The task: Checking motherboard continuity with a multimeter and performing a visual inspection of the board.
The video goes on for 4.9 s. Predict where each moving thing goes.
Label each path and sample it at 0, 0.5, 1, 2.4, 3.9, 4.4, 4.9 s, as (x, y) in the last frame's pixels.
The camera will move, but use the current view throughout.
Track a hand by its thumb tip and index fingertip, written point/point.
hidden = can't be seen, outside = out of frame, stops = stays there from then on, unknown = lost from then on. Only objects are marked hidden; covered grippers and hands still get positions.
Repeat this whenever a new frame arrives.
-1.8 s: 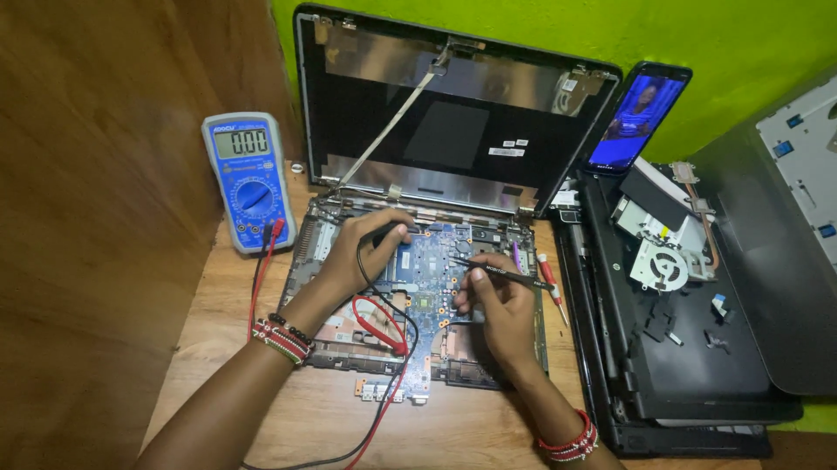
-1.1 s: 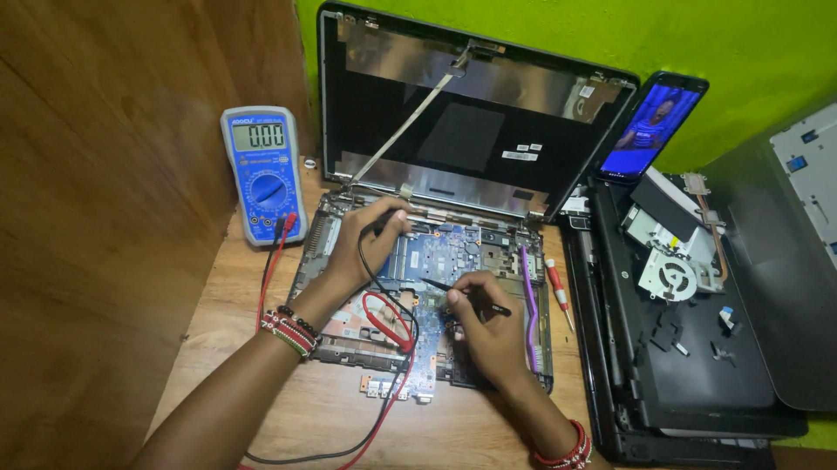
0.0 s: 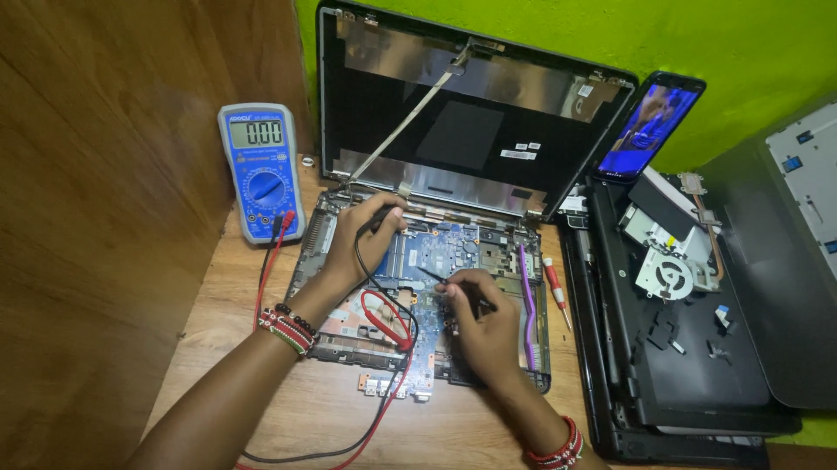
black tweezers: (458, 289) (501, 273) (539, 263) (461, 279) (569, 260) (583, 261) (577, 262)
right hand: (450, 285)/(447, 283) (495, 268)/(491, 268) (534, 256)/(530, 254) (456, 278)/(445, 273) (565, 253)/(558, 248) (577, 252)/(573, 250) (557, 259)/(558, 254)

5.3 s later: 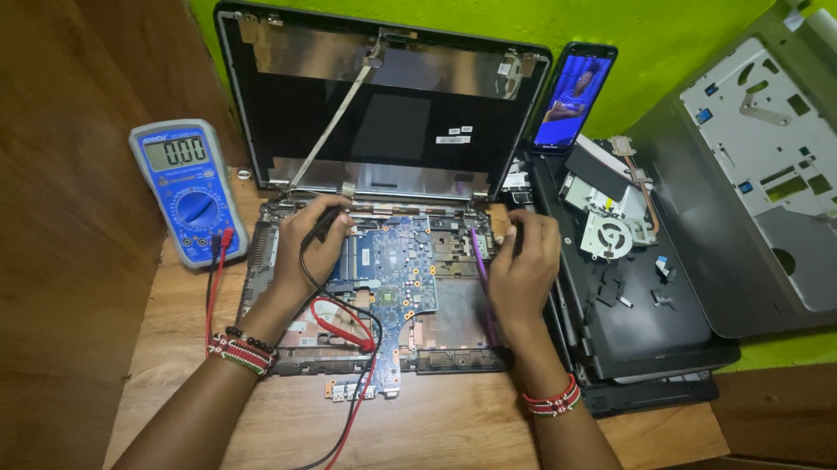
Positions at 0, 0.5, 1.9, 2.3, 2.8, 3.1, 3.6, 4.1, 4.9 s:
blue laptop motherboard: (392, 273) (392, 273) (388, 272) (386, 278) (443, 246) (443, 246) (446, 228) (458, 249) (407, 157)
black tweezers: (518, 239) (499, 245) (472, 246) (454, 261) hidden hidden hidden (605, 267) (550, 182)
black multimeter probe: (323, 223) (325, 223) (306, 221) (310, 223) (310, 219) (311, 223) (303, 220) (309, 240) (338, 260)
red multimeter probe: (343, 333) (343, 333) (343, 333) (343, 333) (412, 358) (413, 354) (380, 323) (410, 279) (360, 251)
left hand: (345, 217)/(352, 207) (345, 218)/(353, 209) (320, 202)/(334, 193) (327, 202)/(342, 194) (323, 199)/(330, 184) (324, 199)/(340, 190) (320, 199)/(359, 213) (334, 203)/(359, 221) (380, 247)/(374, 265)
right hand: (511, 230)/(507, 218) (489, 240)/(484, 228) (435, 266)/(453, 230) (423, 271)/(445, 233) (482, 242)/(495, 215) (492, 245)/(503, 224) (490, 239)/(517, 219) (515, 259)/(534, 266) (462, 175)/(478, 174)

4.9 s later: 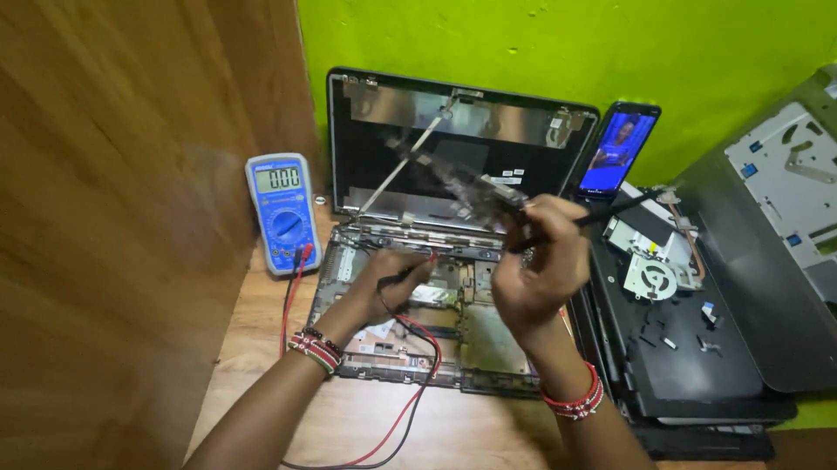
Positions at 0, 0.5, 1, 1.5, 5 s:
blue laptop motherboard: (468, 192) (522, 165) (523, 186) (509, 190) hidden
black tweezers: (591, 218) (633, 175) hidden hidden (632, 206)
black multimeter probe: (396, 277) (412, 283) (408, 292) (426, 288) hidden
red multimeter probe: (418, 269) (435, 296) (420, 301) (429, 298) hidden
left hand: (434, 268)/(426, 285) (433, 297)/(414, 284) (394, 306)/(420, 280) (388, 235)/(427, 193) unknown
right hand: (514, 209)/(529, 209) (582, 172)/(618, 156) (582, 173)/(607, 141) (565, 176)/(589, 137) (617, 197)/(607, 183)

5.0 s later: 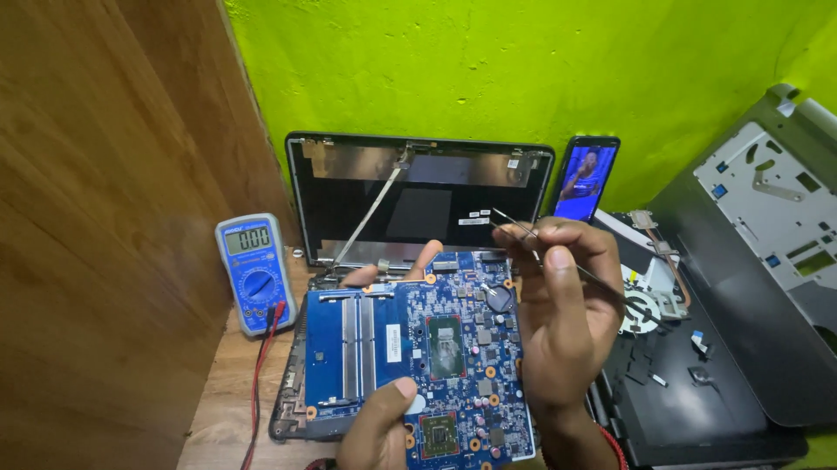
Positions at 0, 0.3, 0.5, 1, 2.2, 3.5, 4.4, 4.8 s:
blue laptop motherboard: hidden (439, 375) (440, 379) (445, 379) (403, 369) stops
black tweezers: (573, 264) (575, 259) (580, 257) (599, 255) (578, 295) (582, 298) (578, 298) (573, 291)
right hand: (557, 255)/(546, 241) (548, 246)/(547, 234) (539, 239)/(551, 235) (560, 235)/(570, 232) (516, 266)/(519, 260) (526, 265)/(529, 261) (526, 263)/(528, 259) (520, 263)/(521, 258)

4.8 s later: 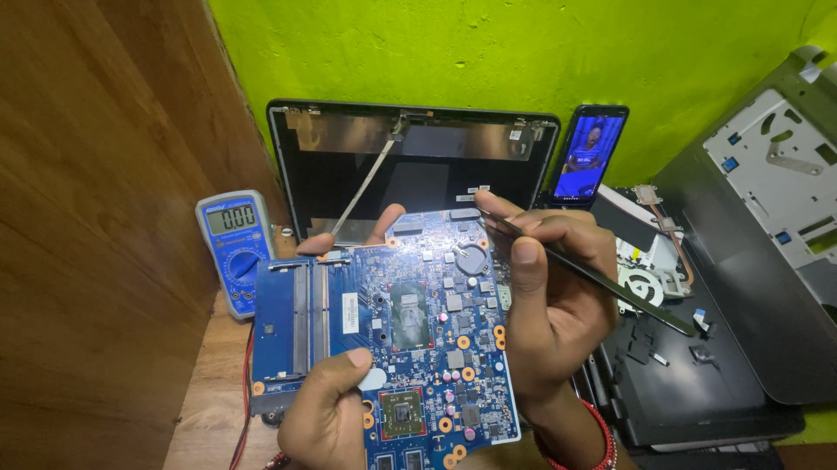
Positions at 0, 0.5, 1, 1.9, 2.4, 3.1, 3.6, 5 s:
black tweezers: (585, 272) (589, 275) (584, 272) (580, 269) (582, 271) (580, 270) (566, 268) (558, 261)
right hand: (527, 240)/(527, 235) (531, 240)/(533, 235) (526, 241)/(526, 235) (522, 239)/(522, 234) (530, 241)/(528, 233) (524, 238)/(522, 233) (509, 234)/(501, 228) (494, 233)/(493, 224)

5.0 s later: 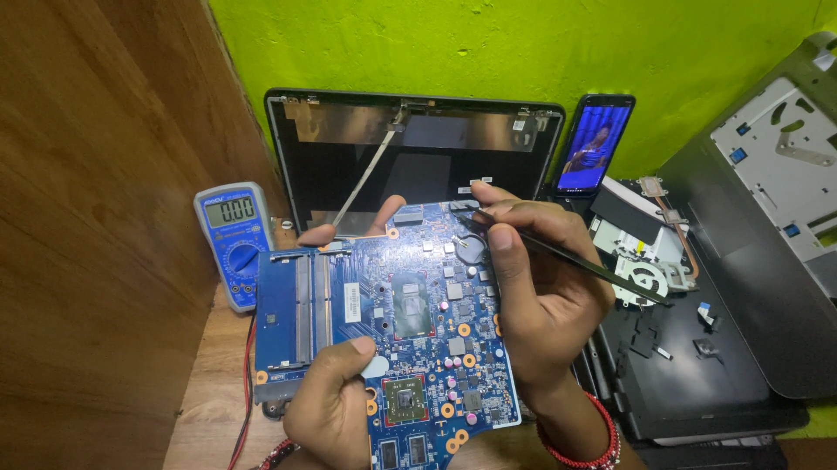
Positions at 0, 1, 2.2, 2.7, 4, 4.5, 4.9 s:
blue laptop motherboard: (405, 337) (415, 307) (390, 328) (392, 331) (394, 330) stops
black tweezers: (565, 256) (570, 267) (544, 325) (537, 333) (558, 331) stops
left hand: (380, 352)/(370, 340) (389, 329)/(385, 313) (347, 338)/(309, 211) (361, 341)/(316, 220) (357, 347)/(315, 223) (367, 347)/(314, 229) (368, 350)/(314, 231)
right hand: (498, 227)/(497, 217) (513, 232)/(506, 219) (471, 295)/(448, 303) (461, 309)/(434, 313) (491, 295)/(468, 278) (497, 294)/(477, 270) (494, 292)/(471, 270)

